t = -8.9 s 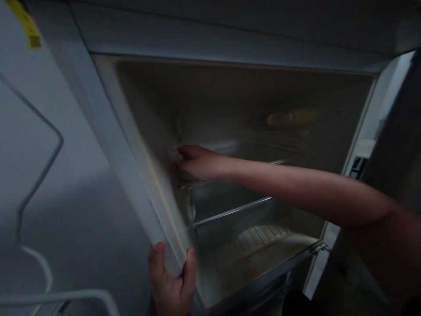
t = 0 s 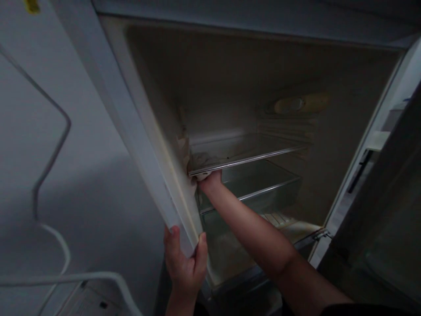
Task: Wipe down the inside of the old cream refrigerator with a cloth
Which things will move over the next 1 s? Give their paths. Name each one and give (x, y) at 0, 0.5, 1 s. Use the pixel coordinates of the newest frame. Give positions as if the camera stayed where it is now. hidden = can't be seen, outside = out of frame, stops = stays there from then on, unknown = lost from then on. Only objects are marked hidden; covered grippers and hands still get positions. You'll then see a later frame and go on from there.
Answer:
white cleaning cloth: (200, 169) (236, 155) (270, 142)

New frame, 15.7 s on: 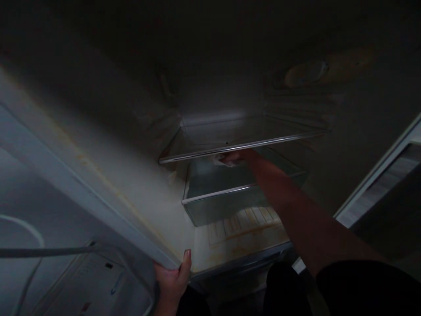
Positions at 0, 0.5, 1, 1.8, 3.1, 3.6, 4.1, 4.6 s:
white cleaning cloth: (225, 160) (215, 175) (198, 200) (284, 221) hidden (230, 181) (269, 198) (245, 217)

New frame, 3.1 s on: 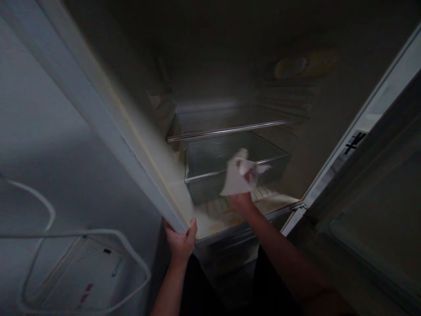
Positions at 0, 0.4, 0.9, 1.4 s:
white cleaning cloth: hidden (225, 164) (259, 177) (239, 195)

